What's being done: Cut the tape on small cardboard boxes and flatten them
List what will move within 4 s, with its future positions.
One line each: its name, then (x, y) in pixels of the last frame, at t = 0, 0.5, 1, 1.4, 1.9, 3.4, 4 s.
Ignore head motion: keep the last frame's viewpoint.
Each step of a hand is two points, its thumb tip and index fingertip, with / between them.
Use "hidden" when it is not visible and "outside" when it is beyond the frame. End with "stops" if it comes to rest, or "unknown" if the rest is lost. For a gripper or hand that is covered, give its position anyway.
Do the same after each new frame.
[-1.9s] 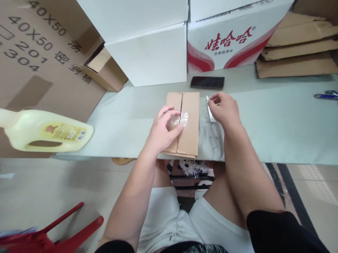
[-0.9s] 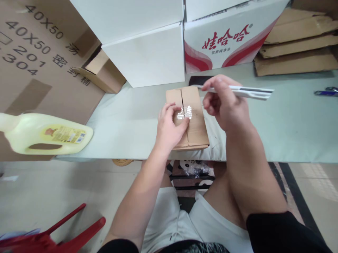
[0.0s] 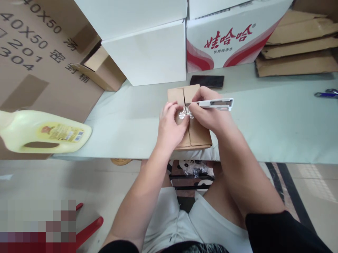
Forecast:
left hand: (185, 116)/(184, 111) (177, 115)/(185, 110) stops
right hand: (193, 106)/(195, 105) (190, 105)/(195, 107) (189, 107)/(193, 108) (190, 108)/(193, 109) (190, 104)/(194, 108) (190, 112)/(196, 114) (190, 111)/(197, 113)

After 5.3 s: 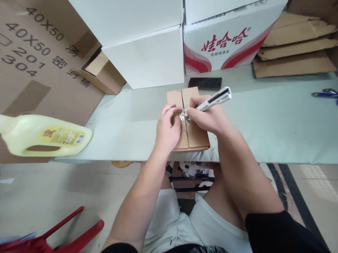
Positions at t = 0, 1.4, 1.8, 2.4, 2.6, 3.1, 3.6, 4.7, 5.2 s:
small taped cardboard box: (187, 119) (187, 119) (187, 119) (187, 119) (188, 119) (188, 119) (188, 119) (187, 120) (170, 116)
white utility knife: hidden hidden (247, 89) (205, 108) stops
left hand: (175, 117)/(183, 113) (176, 117)/(183, 113) (175, 117)/(183, 113) (177, 118)/(182, 113) (185, 121)/(182, 113) (187, 122)/(182, 113) (185, 123)/(182, 113) (186, 122)/(182, 112) (145, 121)/(140, 120)
right hand: (188, 113)/(196, 115) (200, 106)/(206, 111) (226, 90)/(225, 86) (202, 112)/(208, 109) (202, 110)/(207, 105) (200, 109)/(203, 106) (200, 110)/(201, 107) (199, 110)/(200, 107) (198, 111)/(197, 111)

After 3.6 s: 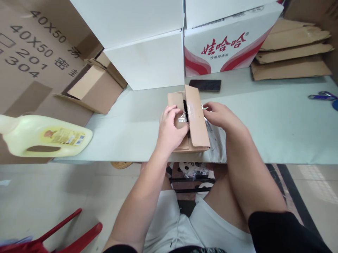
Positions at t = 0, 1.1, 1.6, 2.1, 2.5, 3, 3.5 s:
small taped cardboard box: (189, 120) (188, 121) (171, 117) (168, 116) (167, 116) (164, 116) (164, 117)
left hand: (186, 124)/(183, 114) (187, 123)/(182, 113) (146, 122)/(141, 121) (151, 128)/(153, 127) (144, 125)/(149, 123) (134, 129)/(138, 128) (132, 130)/(141, 127)
right hand: (200, 111)/(201, 109) (200, 111)/(200, 109) (198, 112)/(198, 112) (189, 119)/(185, 109) (189, 117)/(189, 97) (187, 117)/(188, 101) (190, 116)/(191, 104)

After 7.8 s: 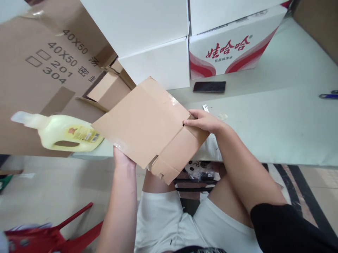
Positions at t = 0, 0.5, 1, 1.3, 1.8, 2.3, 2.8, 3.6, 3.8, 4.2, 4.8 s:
small taped cardboard box: (151, 129) (152, 126) (152, 107) (160, 95) (295, 46) outside (291, 57) stops
narrow cardboard box with tabbed flaps: (107, 90) (107, 90) (107, 90) (107, 90) (107, 90) (107, 90) (107, 90) (107, 90) (103, 94) (115, 94) (118, 112)
open cardboard box with tabbed flaps: (121, 72) (121, 72) (121, 72) (121, 72) (121, 72) (121, 72) (121, 72) (121, 72) (121, 72) (121, 72) (101, 78)
left hand: (121, 129)/(128, 124) (119, 130)/(128, 125) (129, 124)/(135, 122) (140, 111)/(144, 110) (145, 113)/(154, 115) (145, 108)/(155, 111) (141, 108)/(151, 112) (112, 123)/(116, 125) (110, 124)/(114, 126) (106, 125)/(112, 127) (134, 133)/(134, 140)
right hand: (182, 124)/(181, 121) (185, 120)/(186, 119) (196, 118)/(191, 114) (188, 128)/(185, 125) (237, 104)/(259, 98) (300, 85)/(327, 66) (219, 102)/(223, 99) (100, 110)/(91, 107) (86, 108)/(81, 106) (112, 83)/(110, 77) (114, 88)/(115, 88)

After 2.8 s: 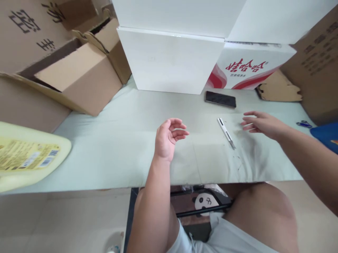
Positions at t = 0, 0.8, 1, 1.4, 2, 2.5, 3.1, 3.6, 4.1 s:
narrow cardboard box with tabbed flaps: (77, 77) (77, 77) (75, 79) (91, 82) (103, 112) (162, 123) (166, 125) (211, 128) (208, 132)
open cardboard box with tabbed flaps: (110, 48) (110, 48) (110, 48) (110, 48) (85, 50) (103, 80) (114, 70) (124, 80) (124, 80)
left hand: (171, 117)/(179, 123) (105, 135)/(113, 139) (100, 136)/(108, 140) (90, 137)/(100, 140) (163, 158)/(156, 168) (203, 179)/(191, 181) (220, 188)/(205, 189) (216, 148)/(212, 156) (186, 118)/(181, 106)
right hand: (241, 118)/(244, 116) (74, 107)/(49, 98) (37, 100)/(21, 94) (97, 65)/(94, 55) (108, 74)/(109, 74) (188, 110)/(180, 102) (209, 145)/(211, 148) (265, 133)/(273, 134) (264, 134)/(254, 138)

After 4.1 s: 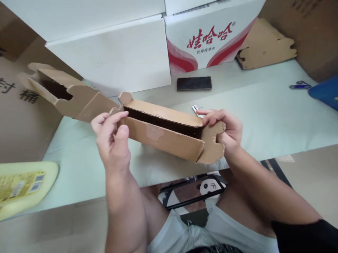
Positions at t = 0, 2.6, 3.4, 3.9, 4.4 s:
narrow cardboard box with tabbed flaps: (165, 132) (149, 124) (157, 126) (145, 114) (156, 99)
left hand: (127, 126)/(124, 113) (123, 133)/(123, 118) (124, 133)/(123, 120) (102, 131)/(101, 122) (132, 131)/(146, 139)

